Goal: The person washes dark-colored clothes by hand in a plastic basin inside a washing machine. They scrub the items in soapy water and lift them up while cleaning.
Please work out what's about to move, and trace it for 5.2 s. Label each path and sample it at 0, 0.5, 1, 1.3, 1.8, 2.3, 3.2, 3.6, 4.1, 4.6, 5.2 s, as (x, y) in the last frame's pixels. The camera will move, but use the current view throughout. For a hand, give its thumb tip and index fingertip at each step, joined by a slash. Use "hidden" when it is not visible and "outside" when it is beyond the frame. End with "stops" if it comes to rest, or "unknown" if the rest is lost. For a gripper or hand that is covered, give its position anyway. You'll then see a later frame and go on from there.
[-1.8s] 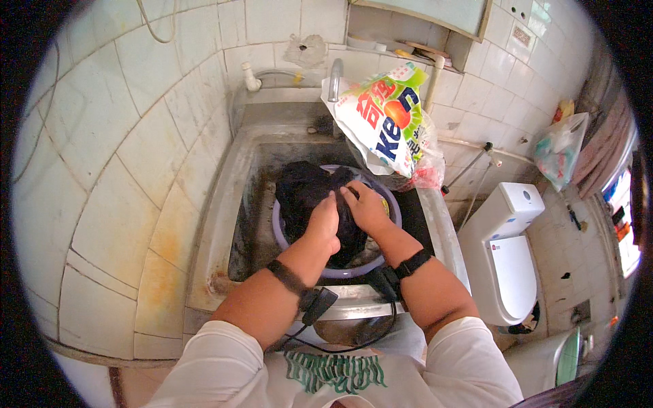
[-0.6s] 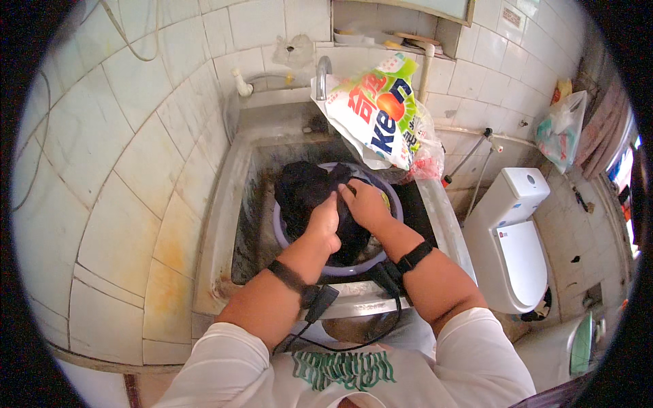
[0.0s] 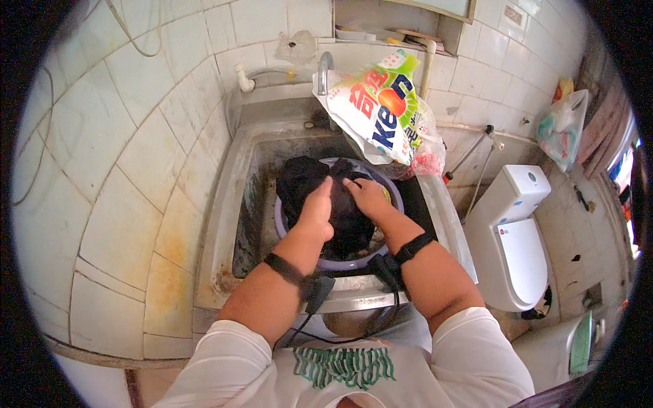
wet black garment: (334, 199) (329, 198) (329, 199) (328, 192) (333, 201) (327, 204) (332, 202) (326, 195) (320, 196) (333, 200) (322, 196)
left hand: (328, 177)/(339, 186) (326, 219)/(326, 200) (321, 197)/(311, 190) (327, 211)/(315, 196) (321, 198)/(318, 181) (307, 180)/(302, 162) (313, 206)/(314, 194) (313, 239)/(319, 233) (313, 249)/(323, 238) (313, 219)/(315, 197) (304, 178)/(313, 179)
right hand: (345, 183)/(353, 189) (357, 231)/(347, 215) (346, 220)/(348, 200) (358, 226)/(352, 204) (360, 197)/(360, 191) (360, 184)/(359, 177) (371, 196)/(365, 195) (352, 246)/(342, 231) (352, 249)/(352, 243) (361, 217)/(360, 204) (343, 175)/(348, 171)

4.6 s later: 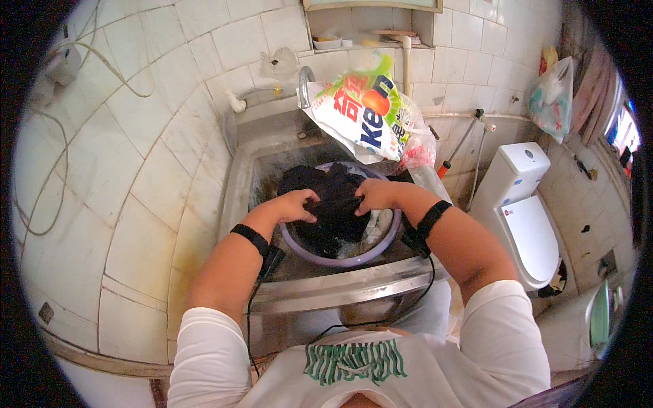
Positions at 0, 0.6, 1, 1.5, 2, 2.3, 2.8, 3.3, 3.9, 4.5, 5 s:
wet black garment: (331, 204) (320, 201) (317, 191) (321, 196) (318, 198) stops
left hand: (314, 223)/(315, 202) (301, 187)/(310, 187) (312, 194)/(324, 194) (324, 188)/(336, 190) (331, 191)/(344, 193) (322, 193)/(337, 194) (319, 192)/(337, 195) (321, 193)/(335, 194) (324, 192)/(338, 196) stops
right hand: (359, 216)/(357, 204) (335, 180)/(341, 175) (314, 212)/(319, 201) (331, 191)/(340, 190) (334, 187)/(346, 189) (316, 210)/(325, 205) (316, 207)/(328, 206) (318, 201)/(328, 200) (319, 205)/(328, 203) (318, 205)/(328, 205) (330, 191)/(341, 195)

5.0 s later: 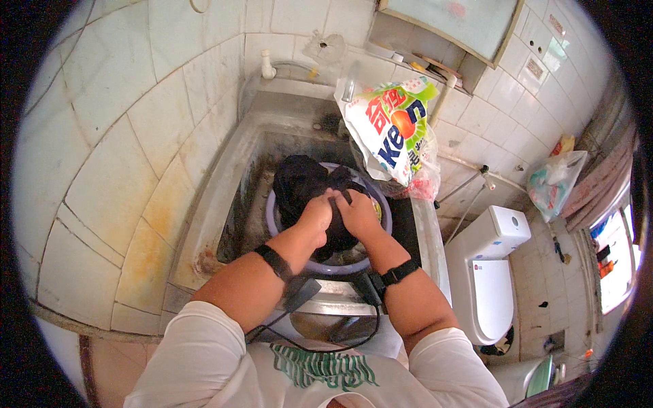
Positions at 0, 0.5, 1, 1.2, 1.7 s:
wet black garment: (316, 191) (321, 193) (319, 194) (330, 205) (326, 197)
left hand: (329, 189)/(341, 197) (341, 190)/(352, 200) (336, 188)/(347, 199) (336, 188)/(338, 189) (318, 218)/(328, 212)
right hand: (337, 192)/(344, 200) (342, 188)/(349, 197) (340, 190)/(347, 196) (349, 189)/(355, 194) (335, 225)/(333, 217)

